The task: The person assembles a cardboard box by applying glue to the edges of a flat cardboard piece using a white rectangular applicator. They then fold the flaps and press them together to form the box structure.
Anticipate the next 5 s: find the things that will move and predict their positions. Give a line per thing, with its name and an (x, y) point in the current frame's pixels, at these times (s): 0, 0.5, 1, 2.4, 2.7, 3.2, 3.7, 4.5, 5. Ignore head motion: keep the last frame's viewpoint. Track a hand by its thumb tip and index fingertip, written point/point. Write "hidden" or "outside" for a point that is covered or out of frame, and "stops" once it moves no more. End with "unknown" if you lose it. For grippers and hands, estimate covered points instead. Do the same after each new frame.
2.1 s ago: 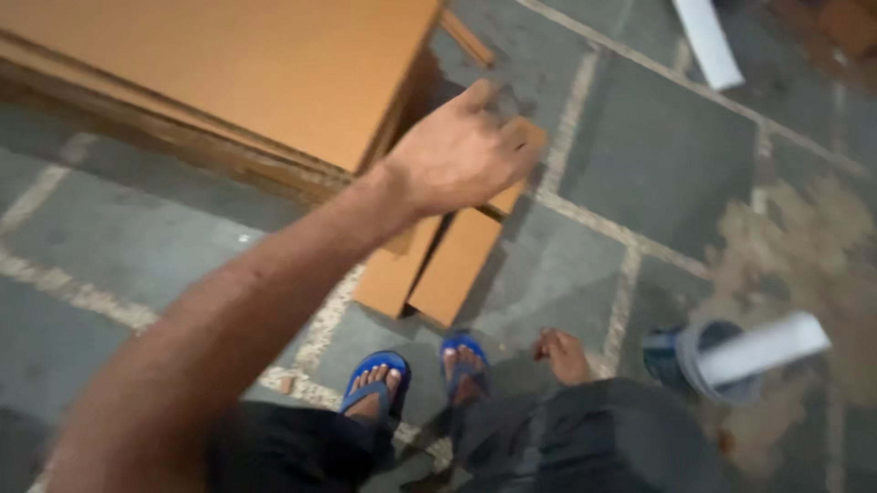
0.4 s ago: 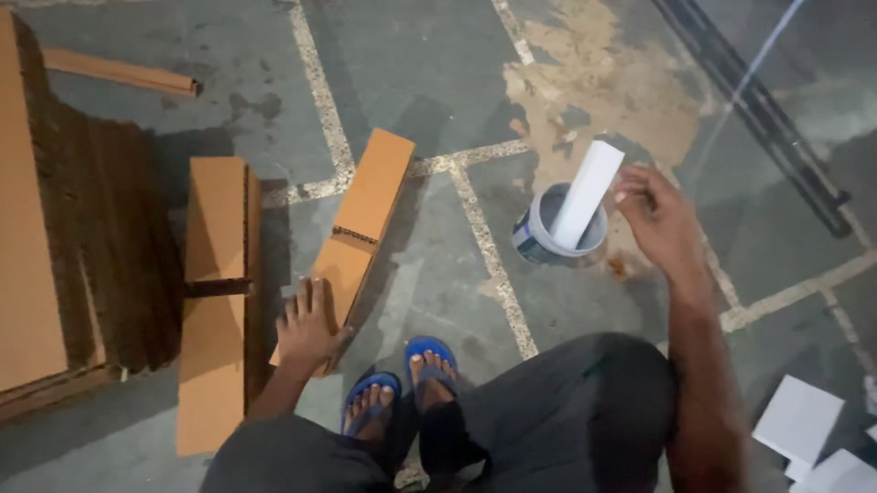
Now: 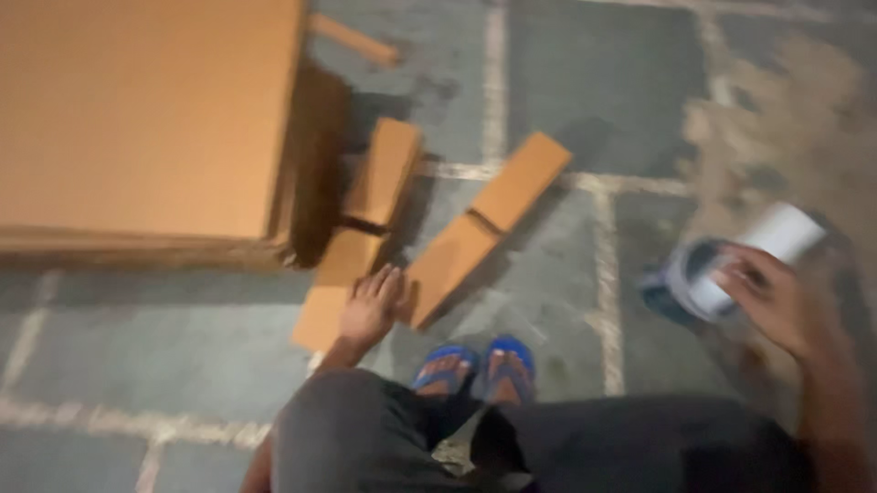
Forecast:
notched cardboard strip stack: (484, 223) (484, 223) (484, 223) (489, 224) (505, 215) (492, 218) (485, 220) stops
notched cardboard strip stack: (362, 227) (363, 254) (295, 351) stops
white foam block applicator: (756, 256) (756, 256) (756, 256) (770, 249) (778, 254) (778, 245) (799, 261) (804, 256) (787, 277)
left hand: (398, 305)/(398, 265) (354, 328)/(316, 295) (356, 343)/(327, 314) (467, 286)/(448, 237) (459, 231)/(467, 175) (492, 253)/(453, 210) (477, 270)/(439, 226) (477, 271)/(443, 226) (478, 266)/(445, 222)
right hand: (721, 278)/(727, 251) (728, 284)/(736, 257) (767, 273)/(802, 266) (720, 263)/(787, 264) (726, 265)/(808, 279) (725, 257)/(806, 267) (753, 246)/(817, 247) (765, 267)/(782, 264) (787, 278)/(772, 276)

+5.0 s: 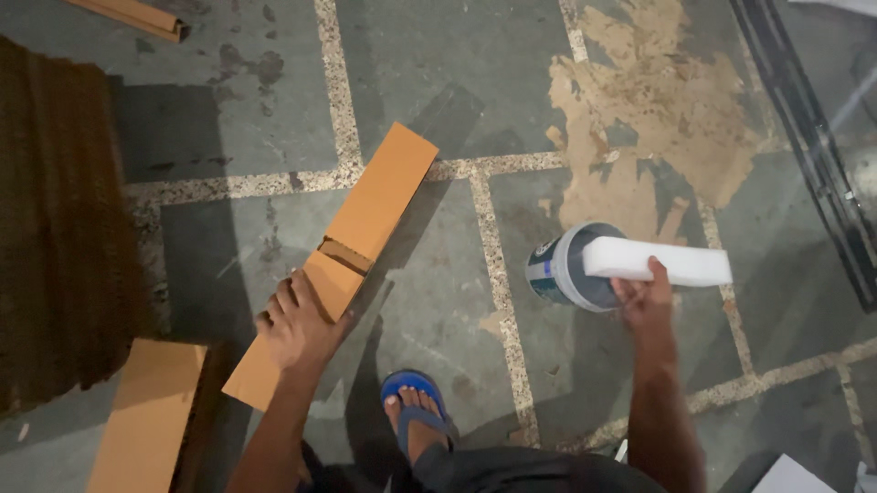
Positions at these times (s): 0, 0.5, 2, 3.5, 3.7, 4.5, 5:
notched cardboard strip stack: (344, 257) (345, 259) (376, 295) stops
white foam block applicator: (656, 262) (625, 244) (560, 203) (519, 212) (468, 276) (485, 278) (489, 293)
left hand: (349, 314)/(293, 271) (349, 321)/(296, 275) (344, 359)/(319, 290) (325, 364)/(297, 303) (324, 366)/(297, 303) (334, 365)/(309, 300) (363, 340)/(336, 283)
right hand: (654, 258)/(642, 253) (630, 250)/(610, 240) (517, 225)/(533, 212) (484, 240)/(497, 217) (439, 294)/(435, 272) (459, 292)/(463, 265) (457, 319)/(459, 285)

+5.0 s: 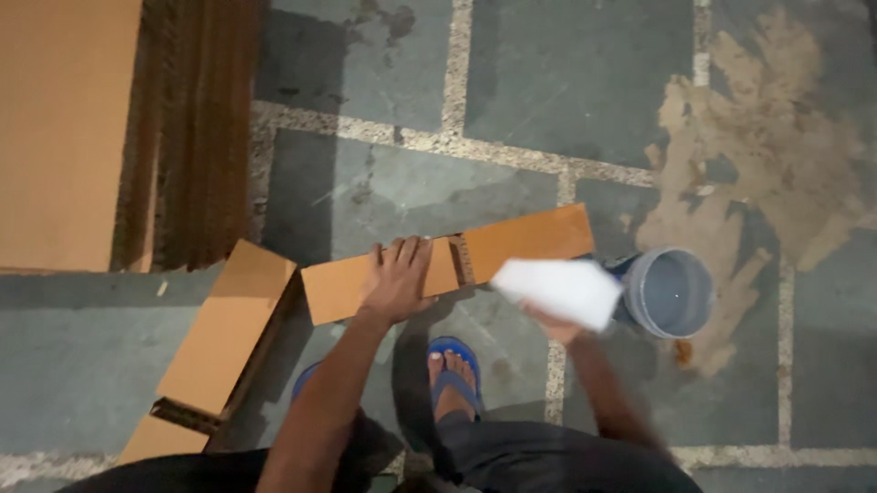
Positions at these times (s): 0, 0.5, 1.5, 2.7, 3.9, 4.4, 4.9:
white foam block applicator: (559, 289) (651, 221) (777, 285) (708, 256) (572, 290) (649, 232) (602, 263)
right hand: (521, 305)/(531, 273) (608, 230)/(642, 222) (713, 278)/(740, 268) (676, 267)/(671, 259) (529, 304)/(548, 275) (604, 246)/(619, 237) (558, 270)/(569, 252)

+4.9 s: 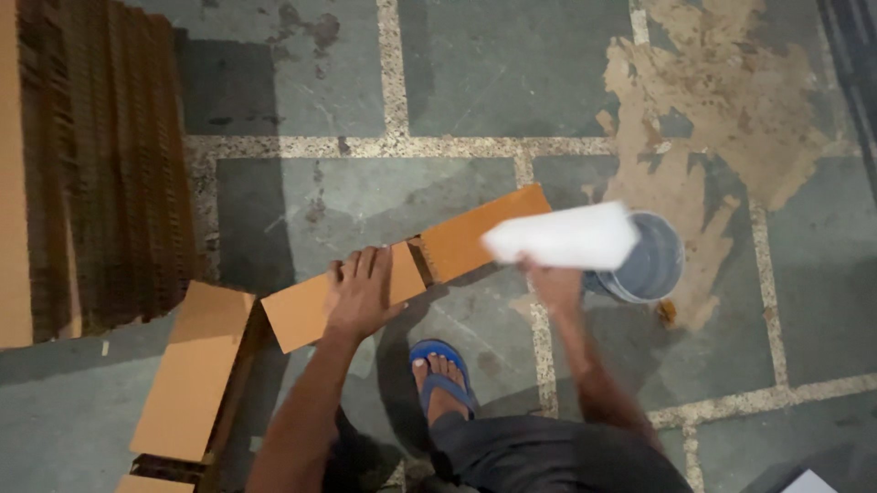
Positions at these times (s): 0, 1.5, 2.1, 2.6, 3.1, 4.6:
white foam block applicator: (562, 238) (495, 274) (486, 260) (582, 239) (602, 213) (460, 264)
right hand: (521, 252)/(529, 232) (474, 290)/(479, 261) (470, 281)/(469, 250) (544, 251)/(555, 238) (567, 226)/(584, 212) (444, 300)/(444, 269)

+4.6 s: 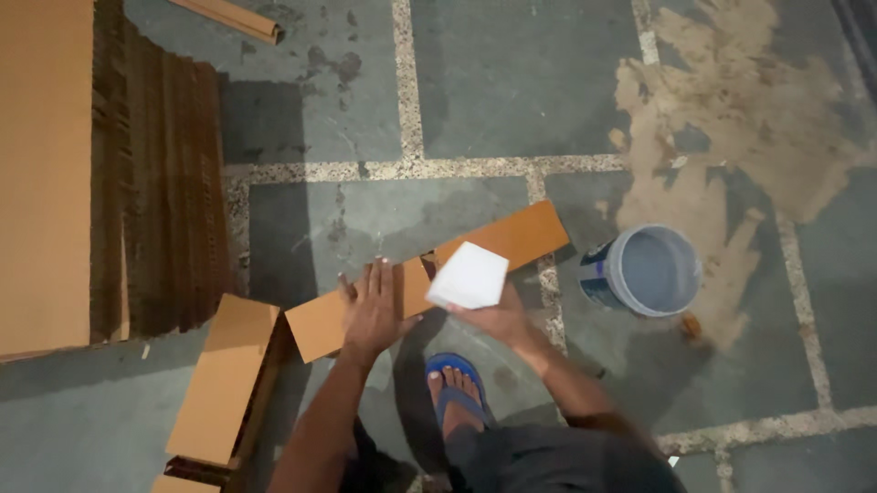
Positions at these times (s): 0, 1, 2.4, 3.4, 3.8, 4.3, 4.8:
notched cardboard strip stack: (429, 274) (487, 233) (475, 236) (462, 241) (454, 242) (458, 242) (462, 240)
white foam block applicator: (469, 275) (687, 241) (417, 285) (476, 195) (393, 233) (456, 238) (389, 235)
left hand: (419, 321)/(384, 262) (420, 317)/(389, 265) (393, 342)/(349, 290) (371, 321)/(348, 276) (375, 327)/(331, 271) (378, 329)/(336, 271) (377, 331)/(338, 272)
right hand: (453, 309)/(454, 280) (649, 261)/(675, 248) (402, 312)/(393, 290) (447, 227)/(461, 210) (373, 268)/(382, 244) (424, 264)/(432, 245) (372, 274)/(381, 253)

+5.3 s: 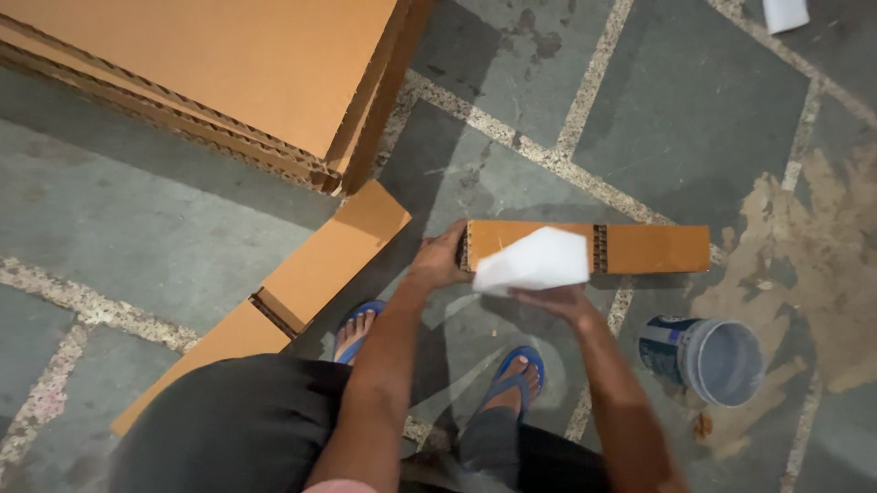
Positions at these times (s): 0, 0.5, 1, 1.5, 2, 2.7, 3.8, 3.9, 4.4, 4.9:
notched cardboard strip stack: (596, 249) (591, 238) (600, 241) (600, 240) (603, 244) (603, 248) (614, 252) stops
white foam block applicator: (534, 262) (640, 243) (549, 270) (615, 263) (658, 269) (578, 247) (649, 271) (647, 269) (652, 292) (658, 273)
left hand: (473, 281)/(464, 218) (471, 279)/(467, 220) (480, 274)/(469, 220) (474, 275)/(470, 218) (475, 279)/(473, 223) (474, 277)/(471, 226) (489, 189)/(468, 146) (473, 310)/(484, 198) (468, 464)/(486, 204) (491, 334)/(435, 126)
right hand: (514, 283)/(517, 257) (598, 254)/(613, 239) (521, 295)/(545, 258) (577, 275)/(594, 262) (612, 269)/(625, 262) (546, 260)/(561, 236) (603, 263)/(625, 254) (603, 262)/(627, 252) (603, 283)/(631, 275) (607, 271)/(624, 263)

